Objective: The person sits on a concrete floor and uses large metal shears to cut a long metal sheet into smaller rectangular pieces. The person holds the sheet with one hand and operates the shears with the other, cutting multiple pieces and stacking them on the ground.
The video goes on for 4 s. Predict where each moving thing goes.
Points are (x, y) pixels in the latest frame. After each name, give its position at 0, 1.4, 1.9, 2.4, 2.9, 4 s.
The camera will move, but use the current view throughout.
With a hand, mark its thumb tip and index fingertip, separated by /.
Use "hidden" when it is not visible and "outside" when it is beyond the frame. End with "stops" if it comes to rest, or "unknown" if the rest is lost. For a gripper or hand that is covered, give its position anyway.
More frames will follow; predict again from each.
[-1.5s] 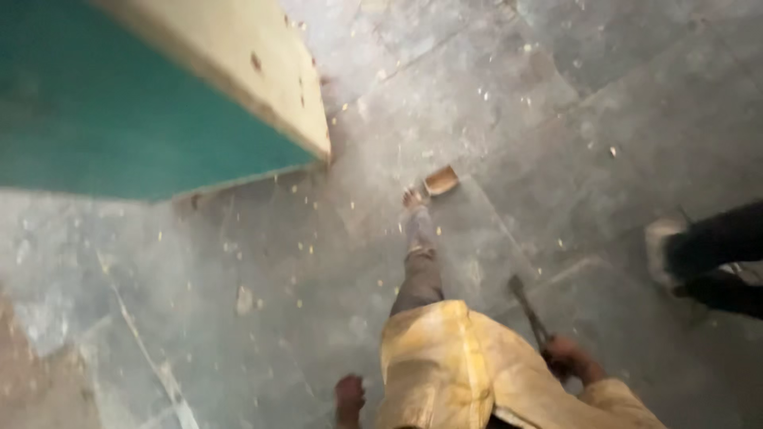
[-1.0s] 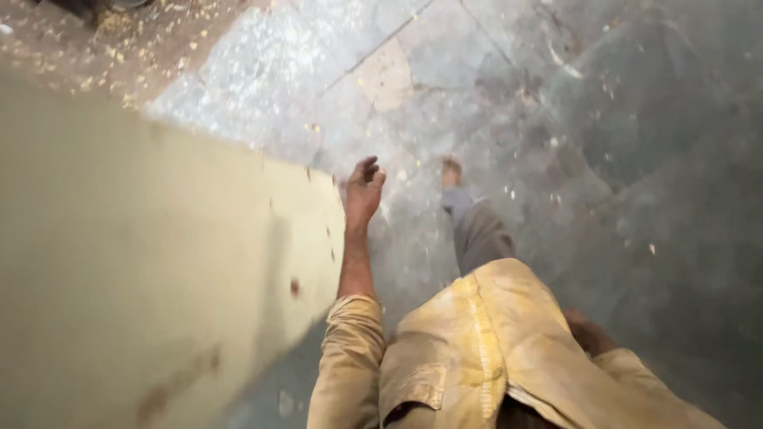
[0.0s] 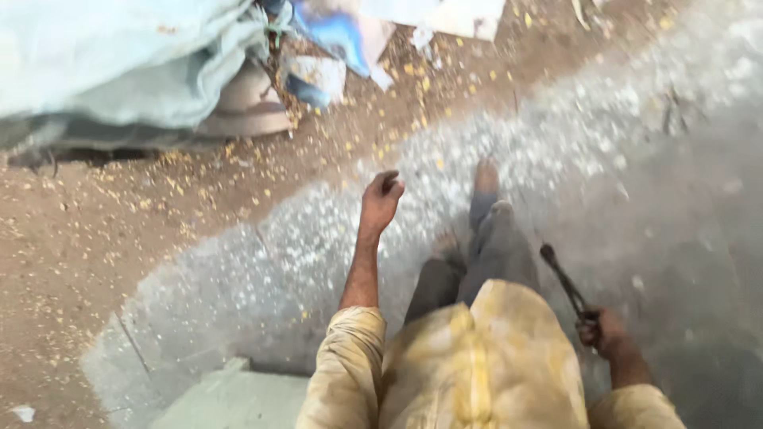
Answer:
large metal shears: (570, 290) (513, 145) (513, 145) (513, 145) (462, 130) (473, 159)
narrow stained metal strip: hidden outside (404, 76) (405, 110) (405, 118) (402, 111)
large shiny metal sheet: (435, 12) (548, 52) (531, 100) (521, 132) stops
left hand: (401, 183)/(395, 172) (390, 2)/(395, 4) (394, 111)/(396, 106) (431, 126)/(435, 128) (431, 128)/(431, 126) (448, 107)/(456, 101)
right hand: (575, 296)/(576, 304) (568, 69)/(573, 57) (625, 214)/(647, 217) (456, 155)/(475, 150) (464, 189)/(471, 188) (464, 222)/(465, 211)

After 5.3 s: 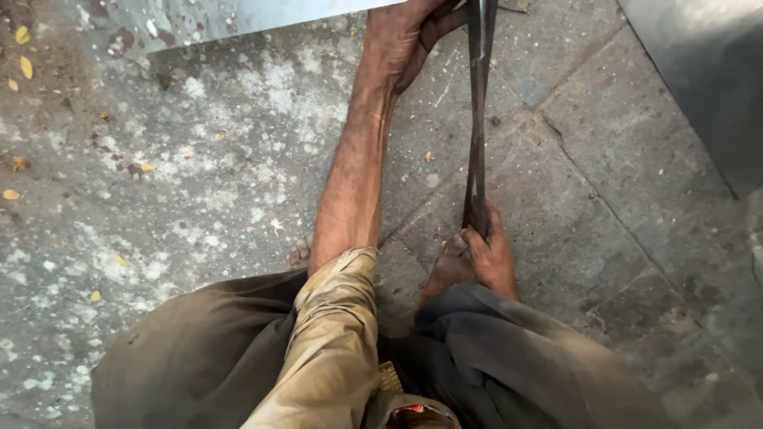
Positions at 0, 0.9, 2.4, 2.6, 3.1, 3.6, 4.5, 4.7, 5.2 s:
large metal shears: (478, 107) (468, 103) (496, 88) (499, 87) (490, 85) (526, 72) (479, 82) stops
narrow stained metal strip: (268, 12) hidden (348, 16) (355, 15) (341, 19) (283, 45) outside outside outside
small rectangular metal piece: hidden hidden hidden hidden (552, 5) (499, 28) stops
right hand: (468, 231)/(480, 200) (460, 214)/(465, 212) (473, 209)/(480, 212) (469, 213)/(473, 202) (466, 206)/(469, 201) (478, 193)/(481, 196) (475, 224)/(471, 204) (477, 227)/(472, 204) (470, 221)/(467, 194)

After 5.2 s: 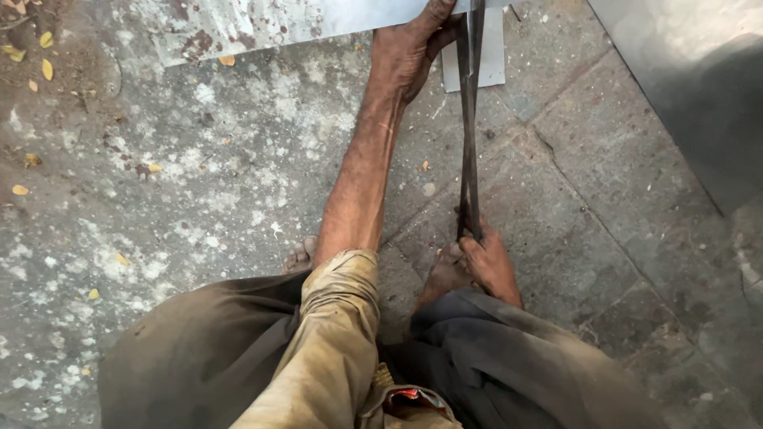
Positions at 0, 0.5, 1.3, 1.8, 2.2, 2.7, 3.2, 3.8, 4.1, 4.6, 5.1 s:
large metal shears: (470, 107) (463, 108) (464, 106) (455, 92) (478, 92) (492, 88) (489, 91) (489, 90) (488, 102) (487, 98) (497, 98)
narrow stained metal strip: (328, 17) (313, 25) (321, 24) outside outside outside outside outside outside outside (408, 9)
left hand: (442, 3)/outside (428, 6)/outside (432, 5)/outside outside outside outside outside outside (492, 16)/(486, 19) (502, 34)/(495, 24) (506, 46)/(497, 29)
right hand: (464, 239)/(459, 212) (463, 240)/(463, 217) (461, 227)/(462, 216) (462, 225)/(465, 208) (481, 217)/(482, 199) (480, 219)/(479, 197) (475, 193)/(479, 197) (471, 200)/(473, 205) (471, 204)/(474, 202) (471, 208)/(471, 198) (474, 192)/(473, 188)

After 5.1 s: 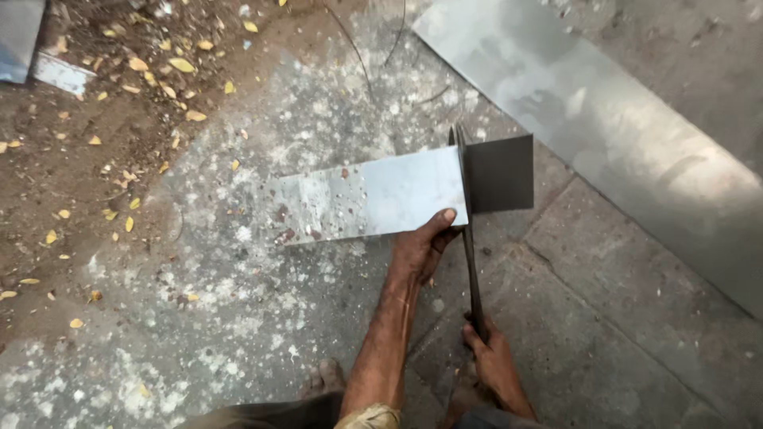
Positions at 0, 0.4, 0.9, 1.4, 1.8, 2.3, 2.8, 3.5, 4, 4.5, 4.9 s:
large metal shears: (467, 235) (473, 221) (483, 232) (466, 227) (458, 222) (462, 225) (451, 222) (461, 224) stops
narrow stained metal strip: (370, 198) (282, 175) (332, 103) (388, 109) (375, 113) (375, 115) (370, 122) (390, 145) (391, 156) (382, 164) (367, 184)
small rectangular metal piece: (500, 174) (452, 144) stops
small rectangular metal piece: hidden hidden hidden hidden hidden hidden hidden hidden hidden (475, 144) (473, 159)
left hand: (444, 211)/(440, 197) (368, 183)/(354, 176) (347, 121)/(351, 115) (409, 136)/(412, 121) (398, 139)/(407, 134) (398, 143)/(410, 137) (399, 151)/(410, 146) (406, 173)/(415, 168) (408, 183)/(419, 177) (411, 189)/(422, 185) (411, 201)/(418, 188)
right hand: (466, 320)/(468, 314) (474, 315)/(480, 319) (489, 349)/(482, 333) (481, 344)/(471, 321) (478, 343)/(469, 316) (477, 341)/(466, 314) (466, 318)/(471, 313) (467, 320)/(467, 310) (463, 321)/(465, 318) (461, 317)/(465, 313) (463, 312)/(470, 316)

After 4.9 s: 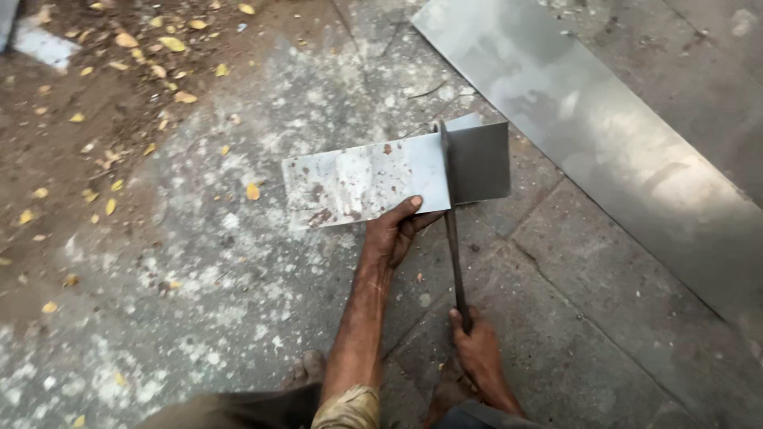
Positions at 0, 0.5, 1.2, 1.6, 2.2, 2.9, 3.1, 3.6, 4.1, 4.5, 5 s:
large metal shears: (452, 226) (451, 230) (428, 229) (439, 230) (447, 228) (447, 228) (449, 226) (449, 230) (452, 238) (444, 232) (447, 228)
narrow stained metal strip: (372, 181) (367, 192) (270, 139) (368, 107) (383, 121) (383, 123) (384, 121) (394, 124) (398, 140) (393, 135) (408, 146)
small rectangular metal piece: (479, 163) (462, 163) (428, 175) stops
left hand: (415, 200)/(421, 188) (415, 202)/(417, 191) (280, 163)/(284, 153) (365, 142)/(374, 136) (385, 156)/(385, 143) (392, 159)/(386, 147) (393, 159)/(390, 148) (401, 163)/(400, 157) (399, 161)/(407, 160) (397, 165)/(401, 156) (410, 174)/(414, 170)
right hand: (454, 311)/(459, 316) (453, 309)/(455, 309) (459, 334)/(456, 307) (470, 340)/(464, 314) (470, 339)/(463, 310) (468, 340)/(464, 306) (472, 340)/(472, 312) (457, 319)/(463, 322) (467, 348)/(460, 329) (453, 321)/(461, 324) (447, 318)/(452, 323)

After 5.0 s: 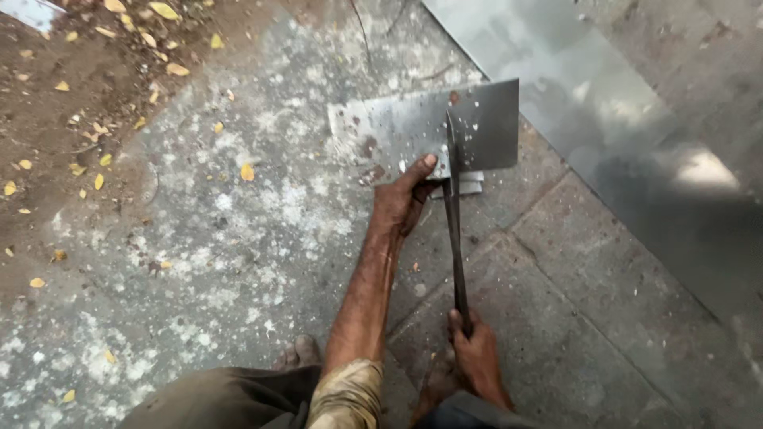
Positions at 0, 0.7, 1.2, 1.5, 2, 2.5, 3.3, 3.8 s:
large metal shears: (454, 223) (456, 223) (456, 222) (469, 209) (450, 228) (433, 219) stops
narrow stained metal strip: (423, 135) (402, 158) (394, 178) (352, 157) (359, 103) (371, 102) (381, 104) (381, 104)
small rectangular metal piece: hidden (485, 142) (480, 160) (461, 164) stops
left hand: (424, 165)/(427, 160) (430, 179)/(428, 165) (428, 193)/(424, 179) (367, 176)/(357, 166) (366, 132)/(371, 122) (377, 139)/(379, 134) (384, 140)/(391, 140) (378, 138)/(391, 139)
right hand: (450, 315)/(454, 320) (456, 312)/(464, 317) (455, 308)/(464, 312) (469, 309)/(473, 304) (469, 345)/(468, 342) (454, 335)/(444, 308) (453, 329)/(448, 305) (451, 341)/(442, 314)

